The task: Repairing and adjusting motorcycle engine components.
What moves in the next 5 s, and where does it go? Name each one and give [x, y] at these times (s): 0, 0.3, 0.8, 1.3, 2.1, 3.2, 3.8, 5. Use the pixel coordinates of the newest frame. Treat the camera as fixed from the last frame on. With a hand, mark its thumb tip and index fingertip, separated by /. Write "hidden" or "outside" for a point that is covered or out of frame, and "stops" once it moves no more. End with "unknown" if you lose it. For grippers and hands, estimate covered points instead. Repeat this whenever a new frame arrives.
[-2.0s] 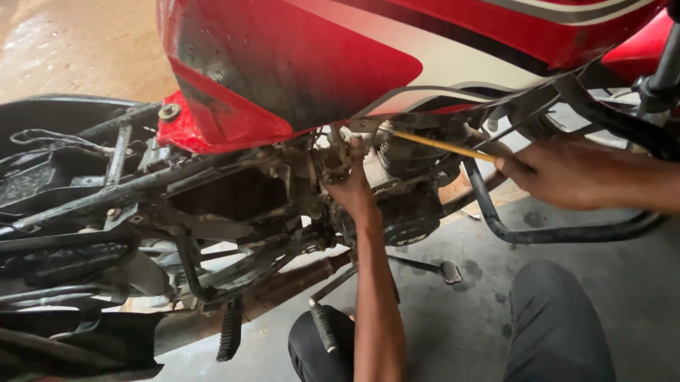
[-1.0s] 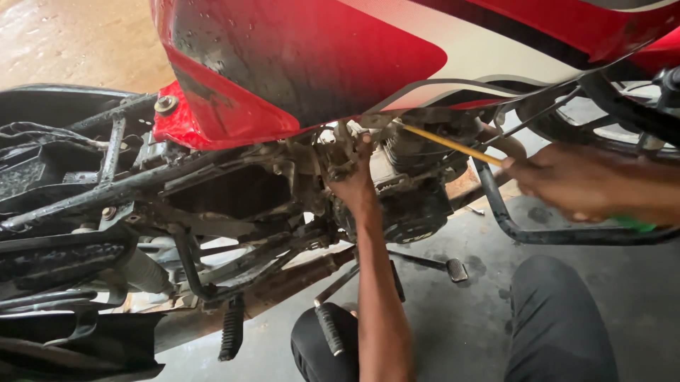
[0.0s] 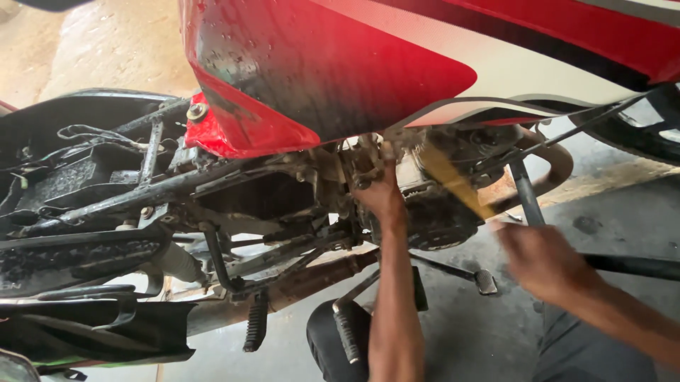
long yellow screwdriver with green handle: [483, 212] [466, 220] [541, 199] [505, 213] [488, 213] [530, 200] [533, 185] [503, 201]
left hand: [391, 154]/[370, 145] [389, 162]/[360, 156] [390, 152]/[361, 146] [393, 150]/[369, 142] [392, 152]/[373, 146] [391, 149]/[372, 143] [391, 147]/[374, 144] [388, 155]/[373, 154]
right hand: [480, 226]/[503, 254] [473, 234]/[477, 262] [549, 208]/[550, 228] [509, 225]/[523, 237] [488, 226]/[496, 241] [539, 207]/[549, 228] [553, 196]/[549, 214] [508, 224]/[509, 212]

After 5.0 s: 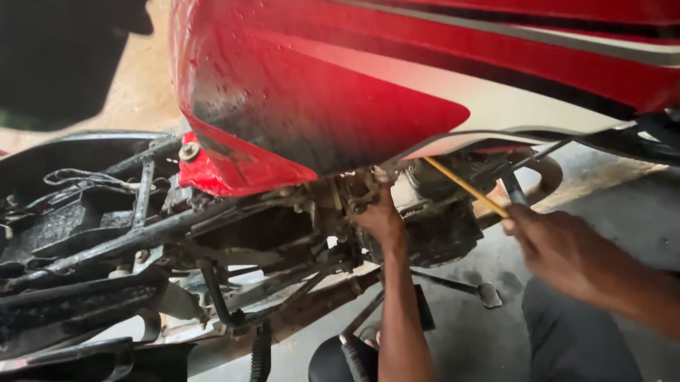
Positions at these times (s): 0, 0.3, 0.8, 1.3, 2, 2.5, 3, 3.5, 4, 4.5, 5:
long yellow screwdriver with green handle: [503, 213] [526, 207] [505, 222] [479, 229] [531, 197] [495, 218] [474, 212] [519, 199] [520, 188] [539, 226] [524, 226]
right hand: [510, 237]/[510, 224] [542, 228]/[552, 224] [509, 237]/[512, 232] [490, 243]/[487, 242] [535, 206]/[538, 206] [498, 227]/[500, 231] [479, 223]/[474, 218] [552, 232]/[546, 213] [539, 216]/[542, 213] [539, 252]/[539, 239] [539, 244]/[526, 229]

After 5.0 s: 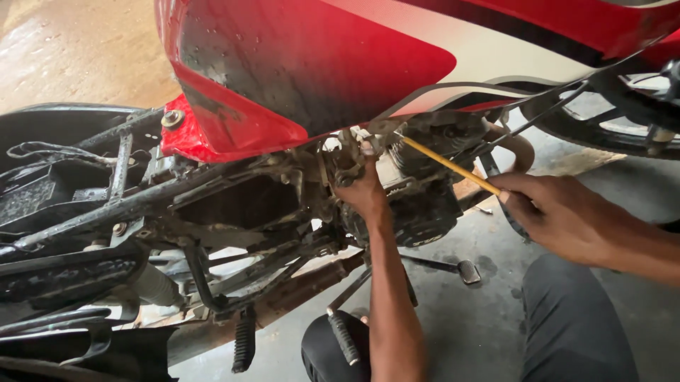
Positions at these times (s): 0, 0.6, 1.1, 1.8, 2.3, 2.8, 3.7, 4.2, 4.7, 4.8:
long yellow screwdriver with green handle: [495, 190] [502, 179] [499, 187] [461, 201] [506, 267] [649, 367] outside hidden hidden hidden
metal pliers: hidden hidden hidden hidden hidden outside outside outside [479, 317] [453, 290]
left hand: [368, 145]/[347, 142] [368, 145]/[356, 146] [367, 145]/[348, 143] [370, 153]/[345, 149] [371, 153]/[344, 153] [369, 135]/[355, 111] [323, 115]/[311, 113] [311, 159]/[310, 135] [333, 174]/[333, 159] [338, 179]/[338, 164]
right hand: [509, 205]/[498, 194] [527, 199]/[505, 181] [524, 206]/[501, 185] [467, 220]/[456, 193] [508, 283]/[507, 283] [646, 373]/[647, 379] outside unknown

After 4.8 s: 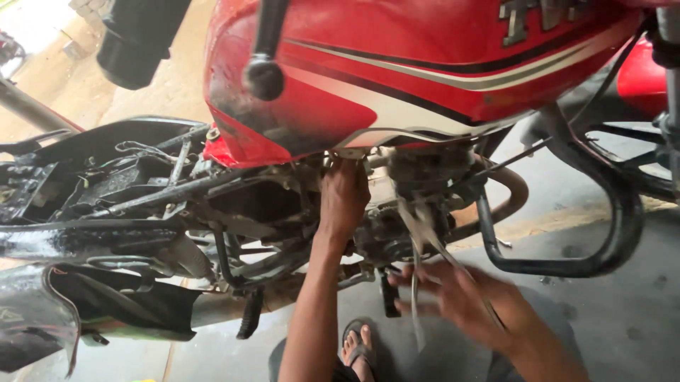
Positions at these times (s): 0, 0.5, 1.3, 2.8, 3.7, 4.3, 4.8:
metal pliers: [430, 248] [388, 182] [390, 181] [379, 198] [381, 187] [382, 189] [378, 181]
left hand: [359, 167]/[359, 153] [354, 162]/[353, 158] [355, 166]/[357, 150] [348, 185]/[356, 149] stops
right hand: [464, 269]/[423, 264] [412, 170]/[378, 176] [397, 180]/[396, 196] [399, 201]/[376, 214] [388, 181]/[385, 200] [385, 191]/[376, 204] [392, 175]/[374, 187]

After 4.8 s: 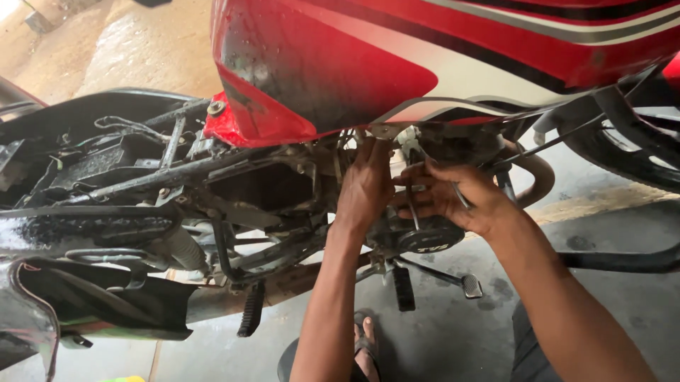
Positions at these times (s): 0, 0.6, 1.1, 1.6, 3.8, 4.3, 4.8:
metal pliers: [418, 166] [418, 164] [418, 162] [424, 151] hidden hidden [513, 311]
left hand: [381, 170]/[390, 136] [383, 168]/[390, 137] [385, 166]/[392, 140] [386, 167]/[394, 138] [372, 156]/[368, 153] [378, 156]/[374, 157] [388, 178]/[394, 160]
right hand: [429, 159]/[406, 172] [434, 154]/[412, 169] [434, 153]/[411, 163] [428, 135]/[407, 151] unknown

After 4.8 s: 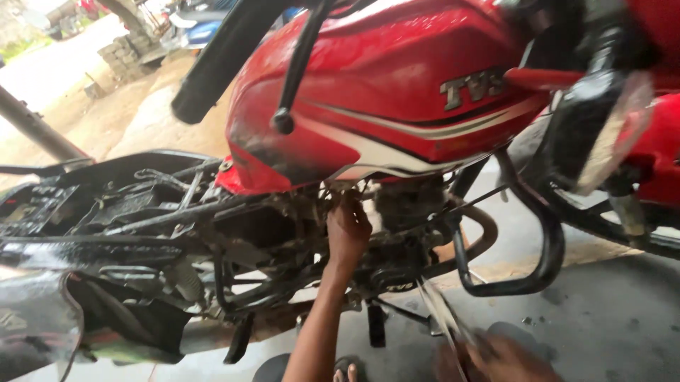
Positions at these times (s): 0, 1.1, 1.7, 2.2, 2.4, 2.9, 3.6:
metal pliers: [447, 322] [363, 187] [347, 190] [348, 191] [348, 192] [349, 192] [363, 192]
left hand: [356, 209]/[360, 196] [328, 196]/[328, 190] [334, 198]/[333, 194] [331, 198]/[328, 193] stops
right hand: [455, 327]/[437, 331] [369, 213]/[377, 199] [350, 224]/[355, 193] [366, 199]/[375, 196] [362, 203]/[371, 191] [354, 218]/[361, 185] [359, 205]/[372, 198]

